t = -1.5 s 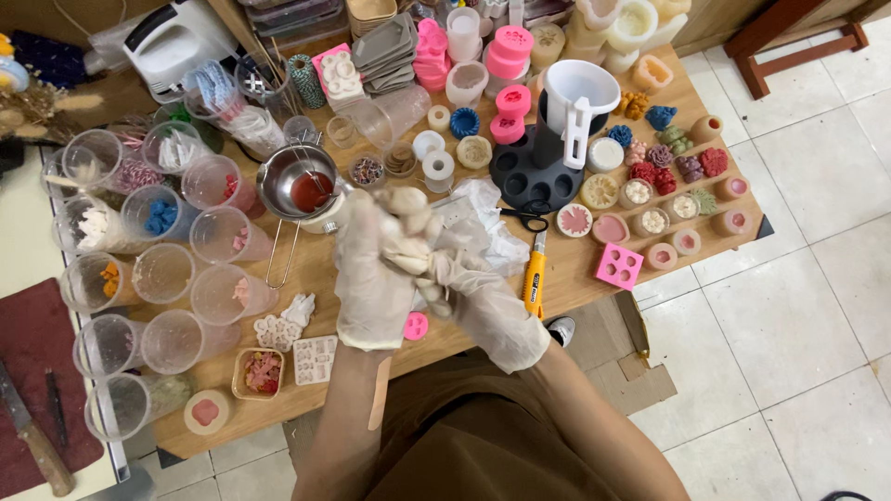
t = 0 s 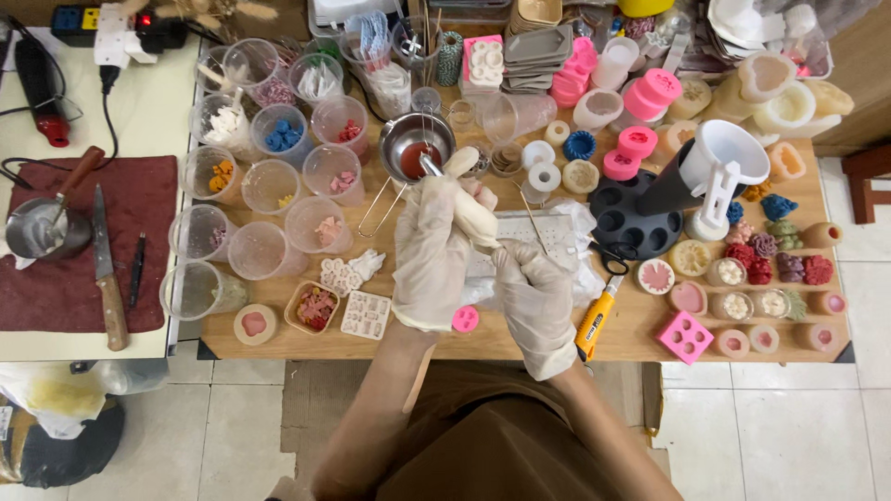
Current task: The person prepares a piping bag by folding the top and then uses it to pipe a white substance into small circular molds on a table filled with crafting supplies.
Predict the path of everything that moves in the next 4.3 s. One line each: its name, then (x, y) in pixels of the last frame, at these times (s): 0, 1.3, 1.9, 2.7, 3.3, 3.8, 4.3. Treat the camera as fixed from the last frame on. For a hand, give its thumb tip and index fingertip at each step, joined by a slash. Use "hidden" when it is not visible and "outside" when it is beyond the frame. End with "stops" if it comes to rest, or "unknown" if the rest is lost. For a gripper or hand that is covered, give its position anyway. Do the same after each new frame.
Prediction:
piping bag with metal tip: (471, 213) (496, 231) (572, 245) (746, 319) (875, 369) outside outside
small glass jar of white cream: (728, 271) (728, 271) (728, 271) (728, 271) (681, 259) (740, 258) outside
left hand: (435, 196)/(457, 180) (482, 195)/(512, 183) (557, 224)/(566, 230) (754, 330)/(736, 321) (666, 281)/(680, 236) (726, 286)/(740, 235) (887, 380)/outside
right hand: (497, 255)/(491, 246) (510, 253)/(506, 265) (661, 285)/(621, 292) (800, 335)/(736, 312) outside/(885, 373) outside outside

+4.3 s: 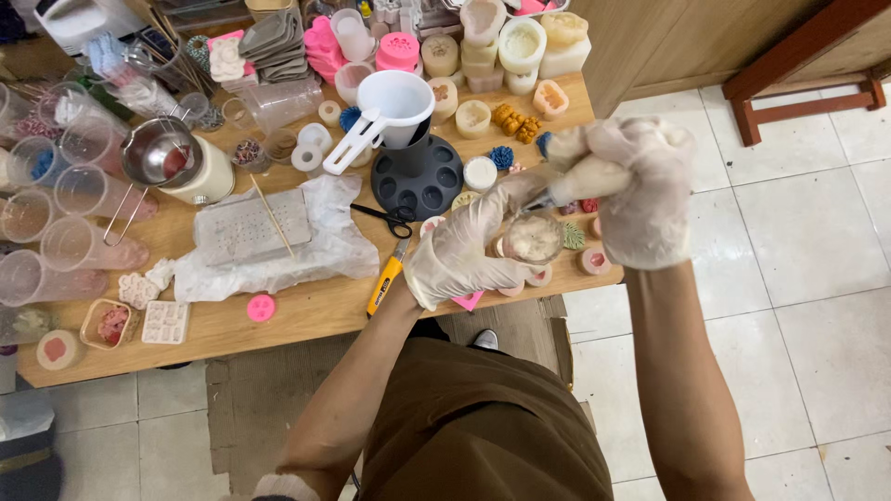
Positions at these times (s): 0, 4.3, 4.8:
piping bag with metal tip: (592, 180) (603, 227) (602, 225)
right hand: (627, 132)/(628, 164) (625, 169)/(646, 222) (622, 171)/(644, 215)

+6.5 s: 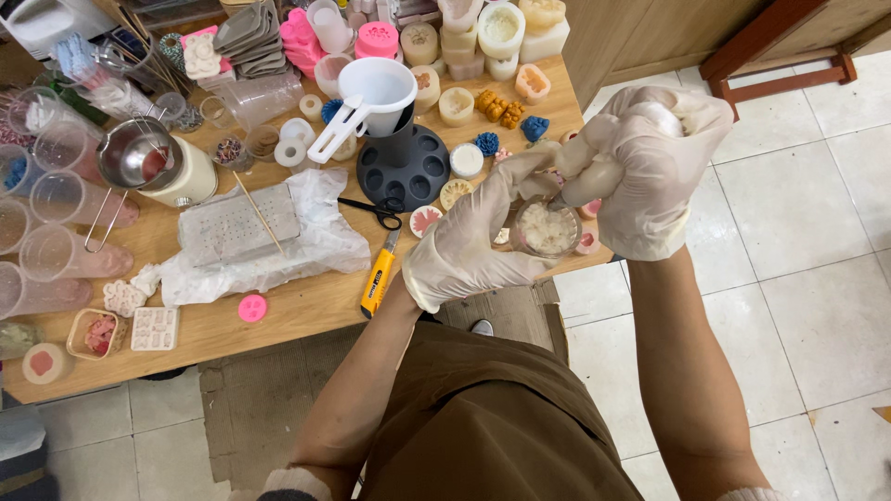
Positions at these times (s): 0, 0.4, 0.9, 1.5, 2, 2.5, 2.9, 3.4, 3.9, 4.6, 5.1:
piping bag with metal tip: (599, 180) (622, 174) (609, 182) (641, 178) (601, 207) (632, 190) (570, 199) (612, 181) (729, 224) (729, 307) (677, 241)
small glass jar of white cream: (546, 228) (541, 227) (543, 226) (542, 221) (539, 222) (539, 223) (535, 232) (539, 227) (478, 211) (491, 193) (492, 192)
left hand: (544, 273)/(552, 153) (548, 267)/(548, 148) (519, 264)/(513, 167) (513, 261)/(505, 172) (511, 259)/(503, 172) (513, 261)/(504, 174) (512, 262)/(506, 175) (522, 265)/(517, 167) (496, 246)/(471, 173) (496, 210)/(488, 170) (490, 216)/(490, 171)
right hand: (623, 123)/(637, 168) (640, 117)/(648, 157) (642, 130)/(637, 177) (627, 143)/(626, 180) (609, 150)/(636, 198) (624, 125)/(621, 169) (583, 135)/(619, 177) (640, 114)/(637, 168) (793, 188)/(749, 207) (762, 273)/(751, 305) (707, 208)/(703, 228)

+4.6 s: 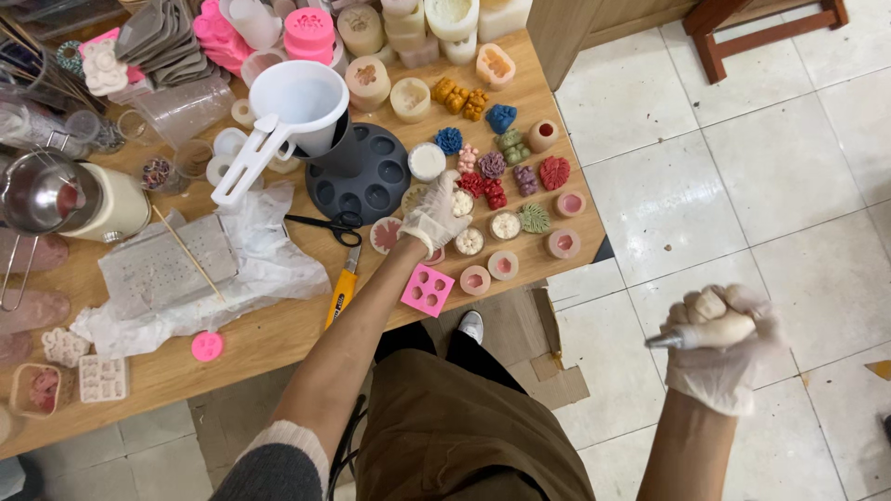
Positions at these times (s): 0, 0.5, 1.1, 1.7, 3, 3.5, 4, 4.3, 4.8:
piping bag with metal tip: (716, 331) (659, 263) (649, 275) (604, 247) (194, 257) (181, 264) (147, 234) (96, 254) (130, 236)
small glass jar of white cream: (469, 241) (469, 241) (475, 242) (455, 257) (173, 282) (162, 289) (150, 277) stops
left hand: (468, 216)/(457, 172) (462, 223)/(459, 174) (476, 263)/(466, 216) (477, 286)/(442, 209) (277, 303)/(210, 205) (274, 300)/(195, 214) (263, 309)/(184, 214) (258, 309)/(188, 201) (258, 306)/(183, 212)
right hand: (751, 294)/(738, 330) (691, 226)/(686, 249) (682, 237)/(673, 258) (640, 193)/(618, 207) (159, 165)/(192, 234) (133, 191)/(176, 238) (119, 127)/(132, 209) (48, 224)/(101, 254) (71, 170)/(98, 204)

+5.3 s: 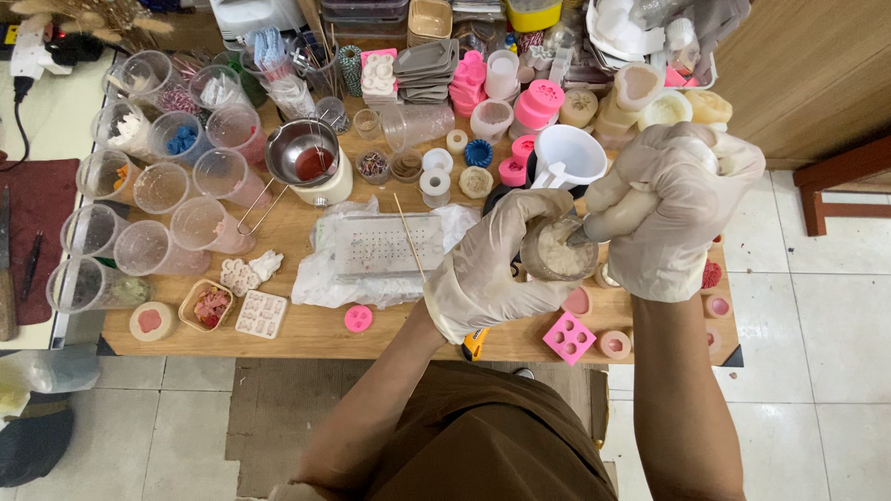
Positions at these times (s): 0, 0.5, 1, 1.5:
piping bag with metal tip: (622, 216) (677, 196) (623, 208) (622, 217)
small glass jar of white cream: (561, 248) (570, 250) (577, 262) (577, 264)
left hand: (572, 293)/(558, 209) (579, 296)/(567, 211) (584, 308)/(575, 210) (585, 324)/(574, 228)
right hand: (651, 149)/(629, 199) (701, 105)/(679, 154) (638, 140)/(641, 178) (637, 194)/(647, 219)

